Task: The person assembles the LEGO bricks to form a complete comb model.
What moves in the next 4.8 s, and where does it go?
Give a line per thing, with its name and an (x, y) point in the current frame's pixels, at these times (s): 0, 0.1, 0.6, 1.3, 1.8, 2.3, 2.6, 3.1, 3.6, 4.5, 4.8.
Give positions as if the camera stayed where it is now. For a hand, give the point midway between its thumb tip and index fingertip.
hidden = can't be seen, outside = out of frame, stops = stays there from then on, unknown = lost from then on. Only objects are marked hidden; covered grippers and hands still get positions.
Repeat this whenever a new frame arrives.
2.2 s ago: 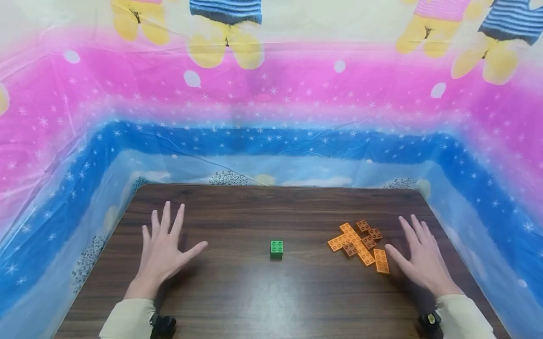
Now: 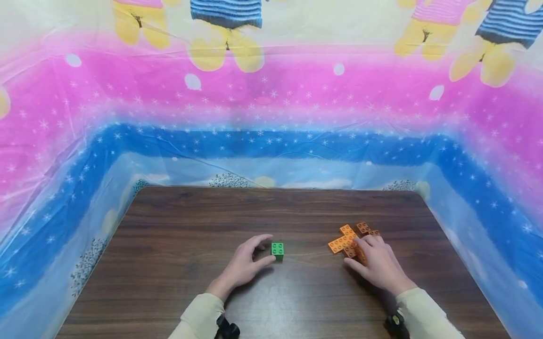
brown square LEGO brick: (350, 251) (350, 251) (350, 251) (348, 253) (348, 252) (346, 248) (341, 247) (333, 247) (320, 245) (303, 242) (298, 241)
right hand: (340, 248) (340, 250) (338, 250) (340, 254) (339, 249) (336, 244) (332, 244) (324, 244) (313, 242) (296, 239) (292, 238)

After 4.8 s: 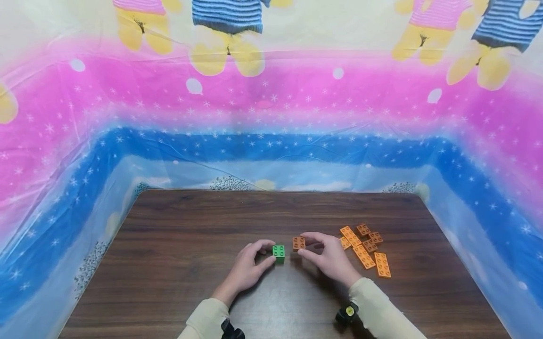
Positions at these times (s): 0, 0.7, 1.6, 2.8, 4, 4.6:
brown square LEGO brick: (299, 243) (289, 245) (281, 248) stops
right hand: (293, 240) (284, 242) (276, 244) stops

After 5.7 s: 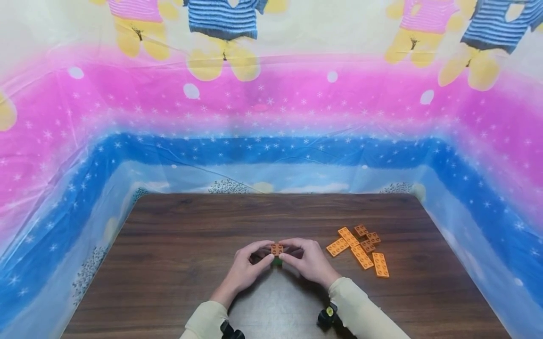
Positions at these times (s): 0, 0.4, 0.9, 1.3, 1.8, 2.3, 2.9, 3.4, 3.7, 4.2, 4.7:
right hand: (274, 245) (274, 245) (289, 243) (306, 239) (324, 239) (328, 241) (326, 243) (326, 244) (326, 244) (325, 241) (324, 238)

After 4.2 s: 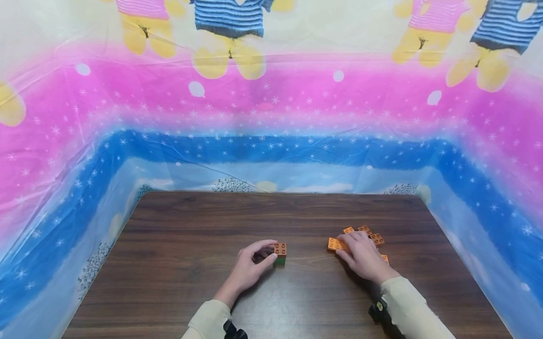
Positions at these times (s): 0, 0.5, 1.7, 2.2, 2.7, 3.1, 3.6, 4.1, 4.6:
orange rectangular LEGO plate: (339, 245) (338, 243) (329, 242) (323, 243) (316, 243) (309, 242) (300, 243) (296, 243) (290, 246)
right hand: (328, 241) (328, 239) (319, 238) (313, 238) (306, 238) (299, 237) (292, 238) (288, 239) (283, 240)

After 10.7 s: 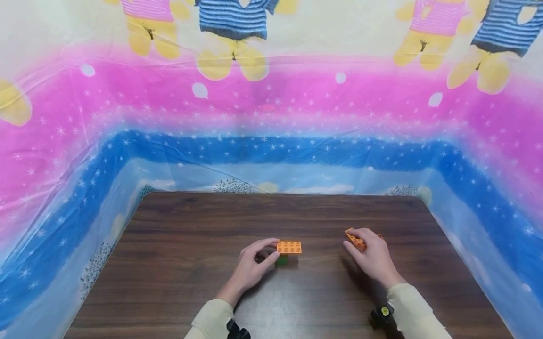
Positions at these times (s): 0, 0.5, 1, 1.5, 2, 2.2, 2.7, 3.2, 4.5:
brown square LEGO brick: (373, 248) (373, 248) (373, 248) (373, 248) (373, 246) (373, 246) (374, 246) (375, 247) (366, 237)
right hand: (337, 235) (350, 237) (355, 239) (358, 241) (360, 243) (361, 243) (363, 244) (365, 244) (355, 234)

